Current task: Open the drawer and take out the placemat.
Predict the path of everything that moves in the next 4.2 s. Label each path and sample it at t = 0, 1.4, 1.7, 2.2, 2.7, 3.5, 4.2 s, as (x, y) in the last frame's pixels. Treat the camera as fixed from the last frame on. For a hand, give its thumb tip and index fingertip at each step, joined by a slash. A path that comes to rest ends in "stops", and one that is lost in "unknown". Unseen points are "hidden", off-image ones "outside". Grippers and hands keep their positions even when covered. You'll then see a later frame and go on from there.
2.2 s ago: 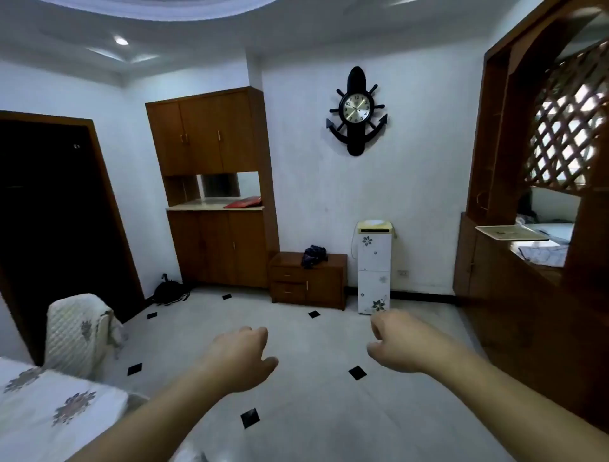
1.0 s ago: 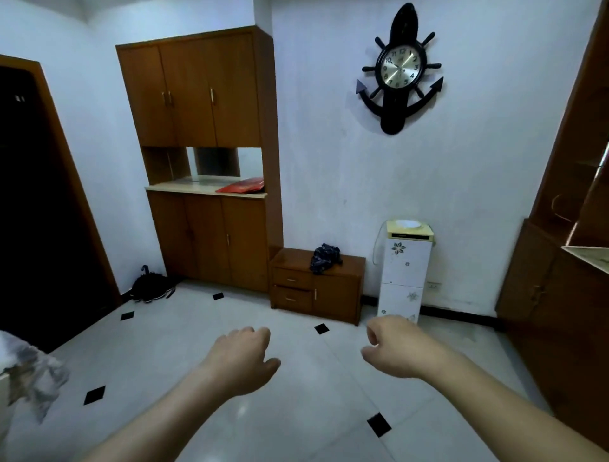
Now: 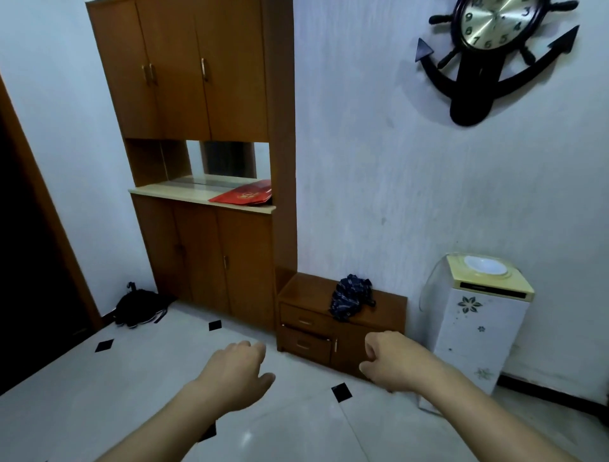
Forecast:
wooden drawer with metal handle: (305, 320) (305, 320) (305, 320) (305, 320) (308, 319) (299, 319) (302, 306)
left hand: (277, 371)/(262, 360) (285, 251)/(283, 251) (292, 269)/(291, 268) (299, 310)/(300, 307) (300, 327)/(303, 322) (287, 335)/(288, 337) (288, 325)/(285, 324)
right hand: (362, 362)/(370, 363) (304, 250)/(308, 251) (306, 267)/(309, 269) (305, 308)/(310, 309) (302, 321)/(307, 318) (290, 330)/(293, 335) (306, 326)/(311, 334)

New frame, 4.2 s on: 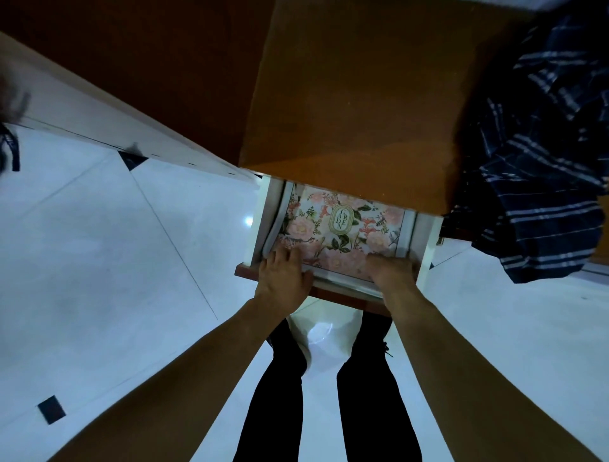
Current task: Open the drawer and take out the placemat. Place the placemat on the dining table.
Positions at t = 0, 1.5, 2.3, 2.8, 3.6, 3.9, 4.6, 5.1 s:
pink floral placemat: (340, 229) (362, 294) hidden hidden hidden hidden hidden hidden
left hand: (310, 271)/(297, 255) (262, 301)/(255, 315) unknown
right hand: (365, 261)/(378, 263) (457, 322)/(475, 352) unknown

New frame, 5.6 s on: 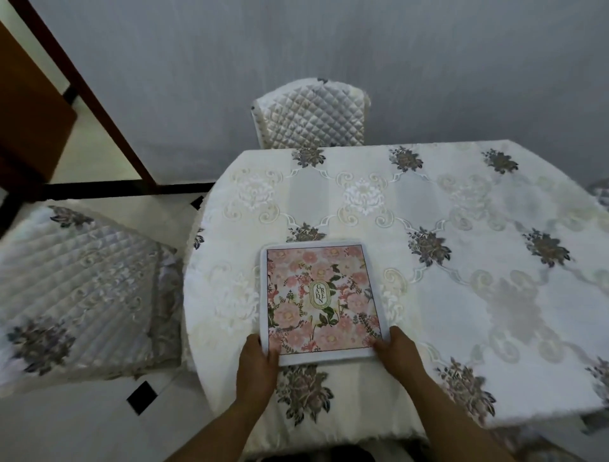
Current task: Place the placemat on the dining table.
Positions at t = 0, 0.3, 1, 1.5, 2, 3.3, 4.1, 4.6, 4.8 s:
pink floral placemat: (321, 299) (322, 298) (334, 324) (411, 352) (600, 402) (530, 328) (512, 324) stops
left hand: (277, 345)/(267, 341) (279, 347)/(264, 343) (292, 371)/(285, 389) (352, 434)/(341, 444) outside (510, 370)/(510, 381) (527, 375)/(502, 347) (512, 307)/(492, 284) (500, 289)/(481, 268)
right hand: (372, 339)/(386, 342) (376, 336)/(389, 333) (400, 343)/(416, 355) (526, 408)/(543, 433) outside outside (552, 368)/(542, 337) (528, 307)/(515, 283) (501, 285)/(491, 265)

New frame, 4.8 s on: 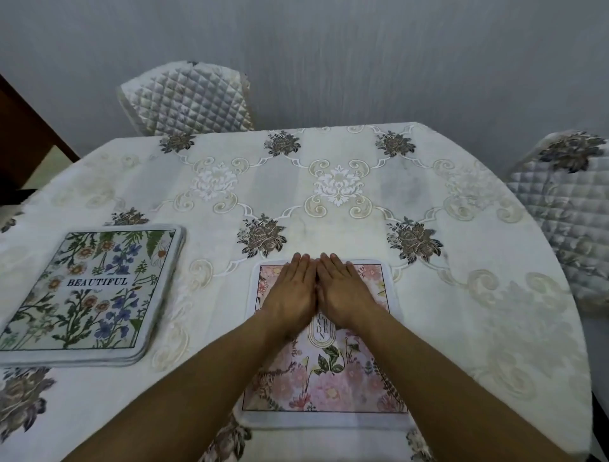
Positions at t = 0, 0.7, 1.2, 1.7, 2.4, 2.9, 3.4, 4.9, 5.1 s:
wildflower placemat with BEAUTIFUL lettering: (91, 289) (91, 289) (91, 289) (91, 289) (91, 289) (91, 289) (91, 289) (15, 272) (29, 311)
left hand: (314, 287)/(309, 261) (276, 305)/(270, 277) (262, 434)/(255, 395) outside outside outside outside outside outside
right hand: (316, 281)/(318, 256) (362, 306)/(369, 276) (373, 441)/(384, 396) outside outside outside (36, 332)/(67, 320) (34, 320)/(40, 343) (20, 422)/(39, 444)

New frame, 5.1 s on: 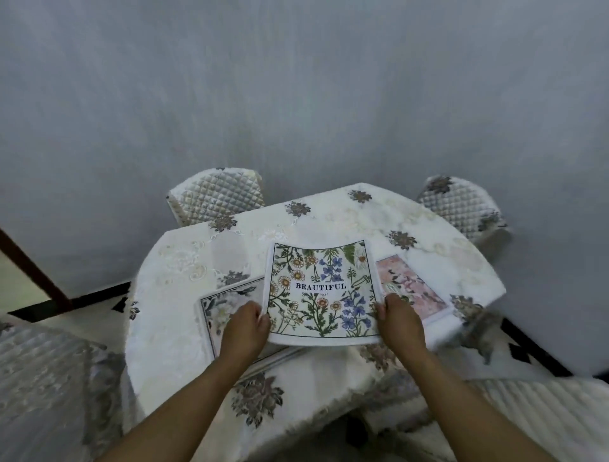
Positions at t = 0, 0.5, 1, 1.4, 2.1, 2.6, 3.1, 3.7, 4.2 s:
wildflower placemat with BEAUTIFUL lettering: (321, 291) (535, 329) outside outside outside (572, 205) (485, 172) (435, 191) (412, 211)
left hand: (265, 314)/(261, 321) (475, 340)/(472, 347) outside outside outside (574, 220)/(578, 223) (492, 185)/(495, 187) (472, 201)/(478, 202) (448, 217)/(455, 216)
right hand: (379, 301)/(385, 309) outside outside outside outside outside (517, 164)/(515, 166) (432, 171)/(434, 172) (406, 188)/(406, 190)

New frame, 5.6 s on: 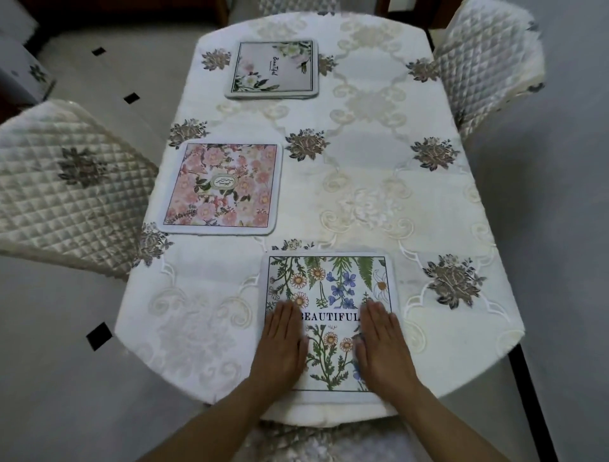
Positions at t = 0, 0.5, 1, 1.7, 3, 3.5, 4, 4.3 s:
left hand: (304, 336)/(295, 306) (309, 266)/(303, 245) (279, 321)/(268, 296) (224, 338)/(213, 319) outside outside outside outside
right hand: (358, 337)/(363, 307) (333, 268)/(333, 243) (379, 331)/(388, 303) (340, 351)/(351, 345) outside outside outside outside

